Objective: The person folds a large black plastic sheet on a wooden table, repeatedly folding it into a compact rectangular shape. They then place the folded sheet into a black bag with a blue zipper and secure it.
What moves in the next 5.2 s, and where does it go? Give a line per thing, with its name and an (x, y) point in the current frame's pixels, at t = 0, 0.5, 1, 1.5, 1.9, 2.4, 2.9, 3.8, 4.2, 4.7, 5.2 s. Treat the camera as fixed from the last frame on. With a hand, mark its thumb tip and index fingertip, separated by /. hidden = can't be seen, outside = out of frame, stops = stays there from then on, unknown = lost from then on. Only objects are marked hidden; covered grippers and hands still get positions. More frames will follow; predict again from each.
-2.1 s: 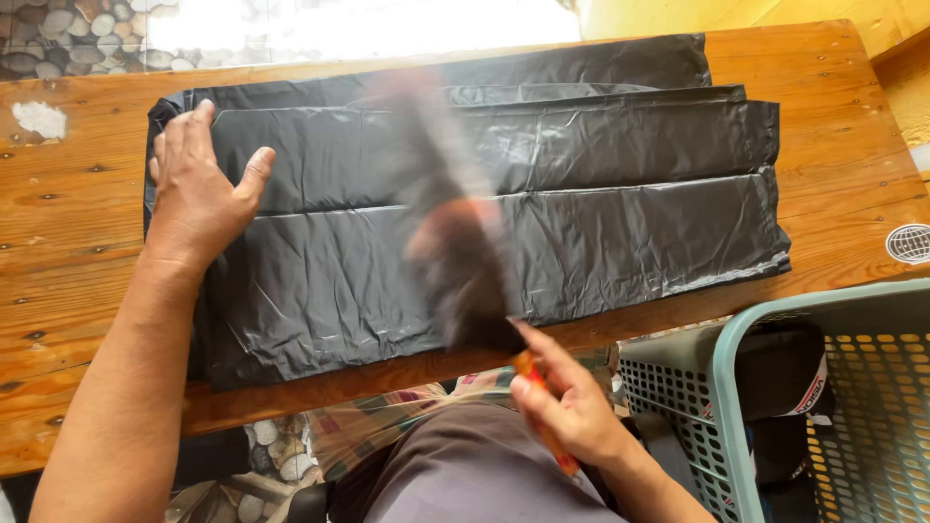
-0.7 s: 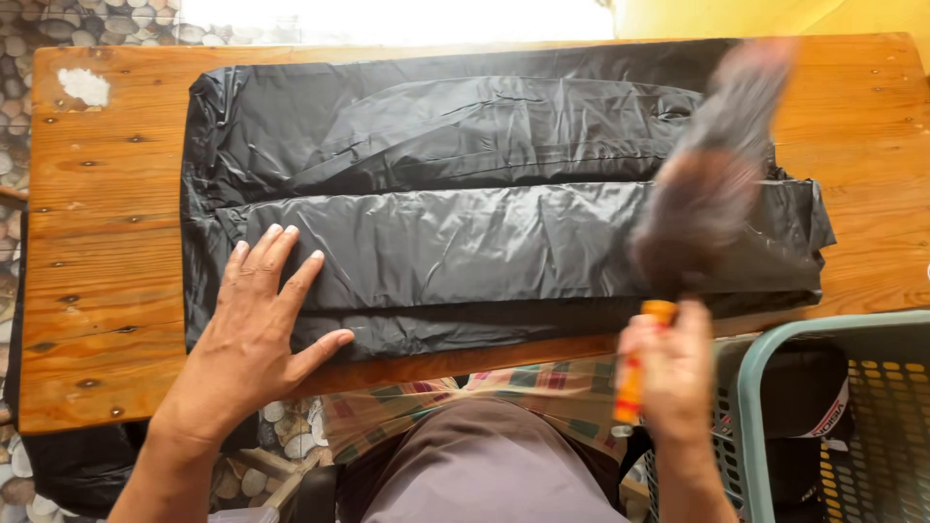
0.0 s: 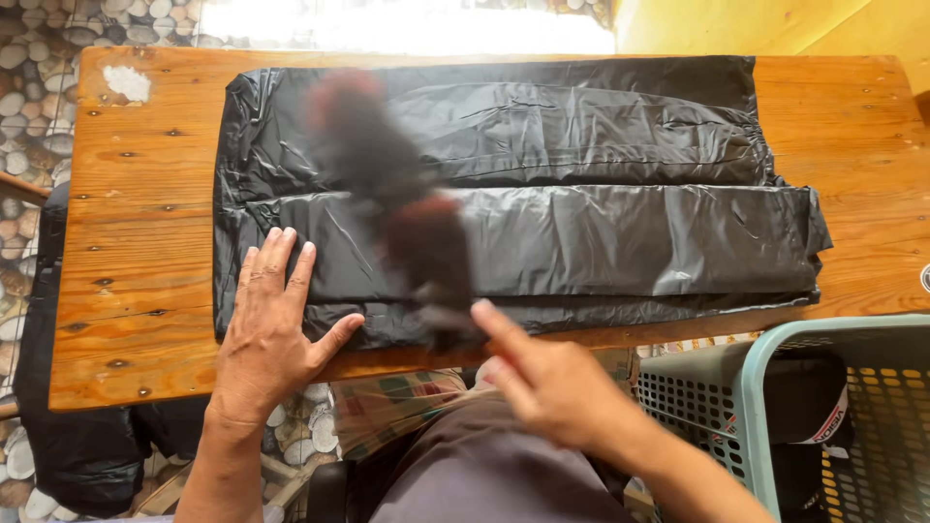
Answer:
black plastic sheet: (516, 200) (516, 200) (516, 200) (516, 200) (516, 200) (505, 197) (513, 178) (499, 161) (492, 169) (553, 141) (553, 141)
feather duster with orange handle: (424, 247) (314, 334) (603, 217) (889, 134) (904, 119) (904, 119) (904, 119) (904, 119) (904, 119) (881, 132) (871, 138)
left hand: (359, 319)/(309, 246) (308, 326)/(233, 245) (342, 316)/(286, 249) (357, 336)/(314, 256) (341, 357)/(349, 280) (315, 331)/(350, 282) (262, 213)/(273, 191) (429, 137)/(407, 70) (342, 175)/(310, 119) (340, 162)/(321, 99) (349, 189)/(336, 137)
right hand: (493, 371)/(478, 306) (432, 381)/(418, 307) (635, 323)/(628, 265) (873, 222)/(890, 194) (756, 276)/(770, 207) (765, 298)/(714, 251) (832, 185)/(828, 158) (599, 129)/(609, 71) (696, 152)/(706, 115) unknown

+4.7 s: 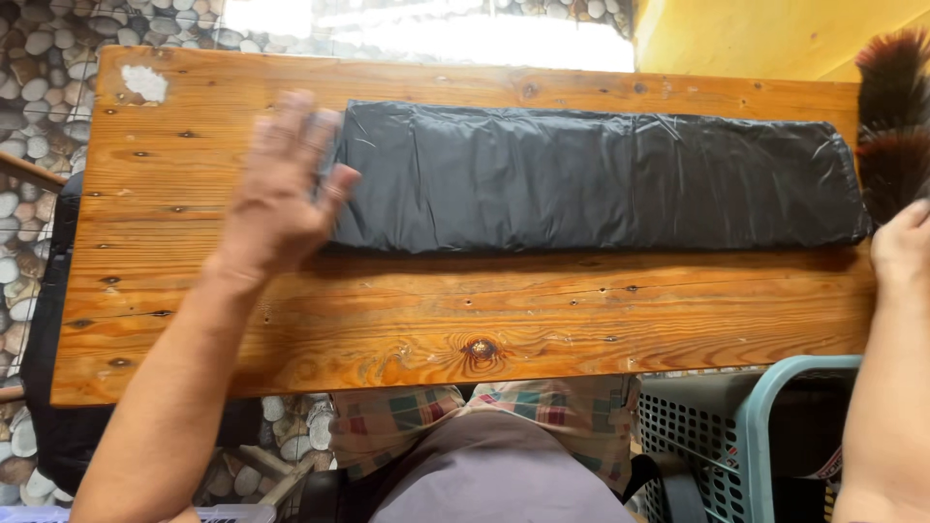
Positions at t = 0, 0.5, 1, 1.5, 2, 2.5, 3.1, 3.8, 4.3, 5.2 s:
feather duster with orange handle: (904, 173) (893, 173) (487, 284) (531, 230) (892, 166) (866, 188) stops
left hand: (351, 174)/(337, 111) (359, 199)/(349, 146) (329, 171)/(306, 112) (373, 192)/(331, 122) (349, 190)/(326, 133) (510, 171)/(502, 120) (340, 167)/(305, 121) (322, 163)/(297, 118) (321, 159)/(298, 120) (265, 220)/(205, 215)

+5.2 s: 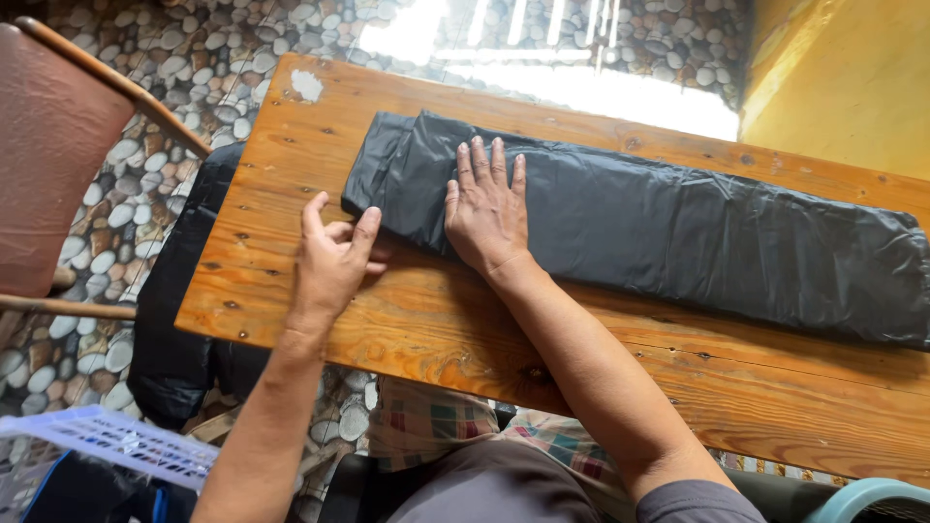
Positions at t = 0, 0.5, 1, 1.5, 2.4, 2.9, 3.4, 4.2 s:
black plastic sheet: (632, 227) (633, 228) (639, 231) (655, 233) (661, 232) (661, 228) (671, 232) (687, 230)
left hand: (377, 211)/(327, 198) (421, 204)/(388, 191) (442, 243)/(423, 174) (446, 249)/(466, 184) (500, 208)/(503, 162) (496, 210)/(505, 160) (468, 189)/(444, 169) (507, 216)/(470, 156)
right hand: (450, 186)/(461, 149) (451, 184)/(462, 148) (454, 187)/(462, 148) (507, 130)/(521, 123) (546, 159)/(563, 129) (475, 186)/(495, 149) (476, 188)/(493, 150) (511, 171)/(528, 130)

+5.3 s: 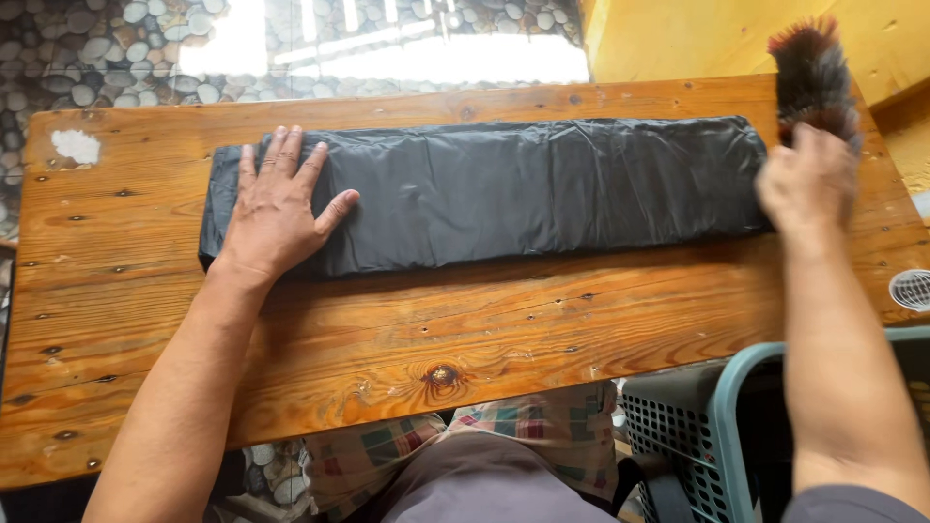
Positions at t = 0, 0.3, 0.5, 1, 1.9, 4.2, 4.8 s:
black plastic sheet: (487, 193) (487, 193) (487, 193) (487, 193) (490, 191) (494, 213) (461, 214)
feather duster with orange handle: (818, 116) (827, 161) (819, 157) (499, 226) (712, 240) (776, 61) (434, 259)
left hand: (353, 197)/(322, 145) (299, 194)/(273, 152) (286, 188)/(265, 153) (275, 188)/(268, 153) (431, 146)/(414, 113) (212, 186)/(199, 195) (270, 229)/(232, 176)
right hand: (787, 151)/(795, 137) (833, 207)/(847, 223) (817, 195)/(819, 217) (513, 334)/(513, 277) (684, 321)/(692, 335) (792, 118)/(786, 114) (494, 361)/(475, 298)

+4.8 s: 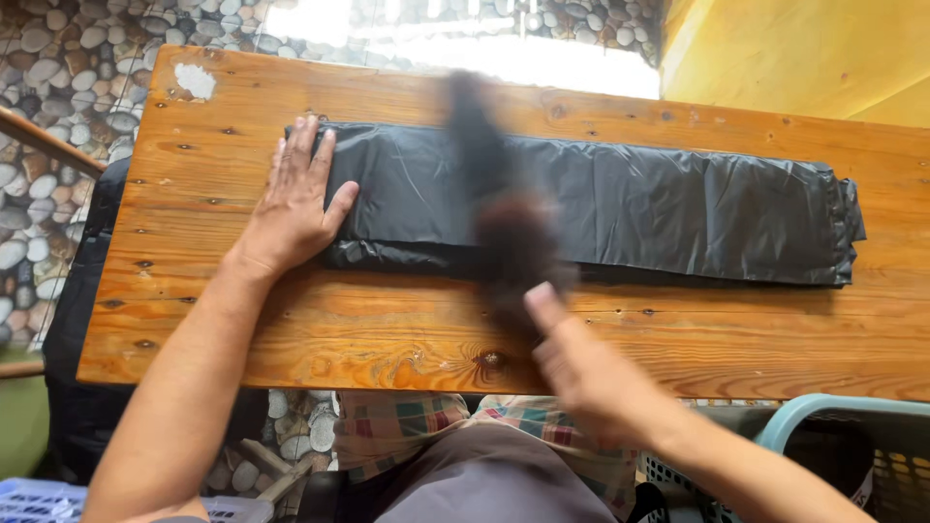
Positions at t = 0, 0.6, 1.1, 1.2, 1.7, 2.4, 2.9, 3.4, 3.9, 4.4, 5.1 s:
black plastic sheet: (574, 208) (574, 208) (574, 208) (574, 208) (574, 208) (576, 212) (570, 211) (572, 214) (572, 122) (552, 200) (552, 200)
feather duster with orange handle: (516, 247) (641, 232) (453, 295) (497, 215) (846, 225) outside outside stops
left hand: (356, 190)/(331, 133) (331, 193)/(300, 139) (301, 163)/(264, 121) (295, 159)/(258, 117) (334, 192)/(284, 144) (331, 169)/(277, 158) (332, 155)/(311, 150) (320, 160)/(310, 141) (288, 119)/(270, 72) (225, 174)/(258, 144) (403, 175)/(371, 126)
right hand: (549, 358)/(539, 293) (683, 332)/(679, 287) (523, 362)/(514, 303) (504, 346)/(501, 287) (835, 306)/(857, 275) (917, 235)/outside (821, 202)/(821, 193) (825, 223)/(835, 212) (885, 187)/(902, 121) (901, 202)/(891, 176) (721, 194)/(746, 163)

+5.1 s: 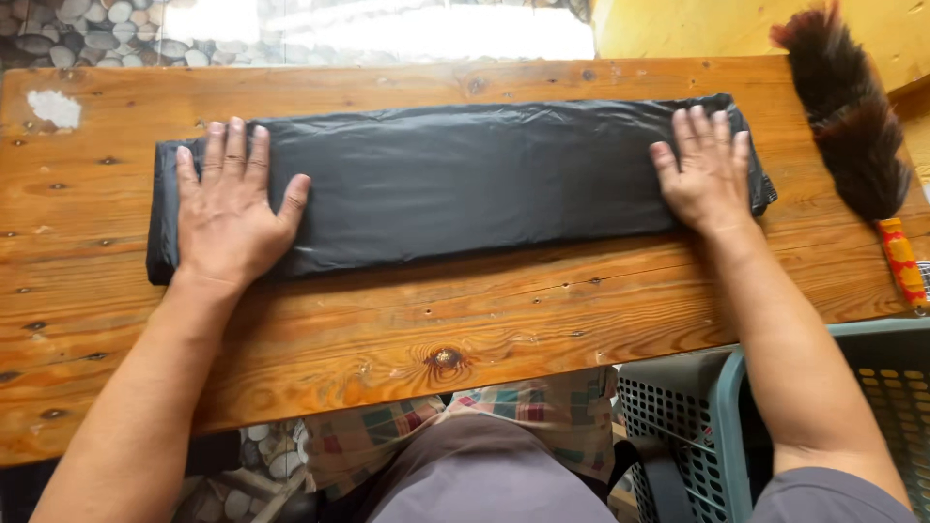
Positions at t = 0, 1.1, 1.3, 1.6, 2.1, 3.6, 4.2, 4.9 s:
black plastic sheet: (465, 185) (465, 185) (465, 185) (465, 185) (502, 186) (518, 182) (529, 182) (521, 179)
left hand: (310, 182)/(267, 133) (234, 177)/(199, 140) (214, 167)/(171, 137) (183, 237)/(125, 258) (251, 242)/(202, 237) (312, 235)/(320, 202) (344, 166)/(321, 130) (301, 210)/(266, 215)
right hand: (648, 148)/(669, 112) (287, 202)/(284, 150) (276, 204)/(273, 154) (278, 204)/(274, 156) (283, 204)/(285, 152) (323, 208)/(311, 156) (344, 193)/(331, 141) (339, 197)/(330, 151)

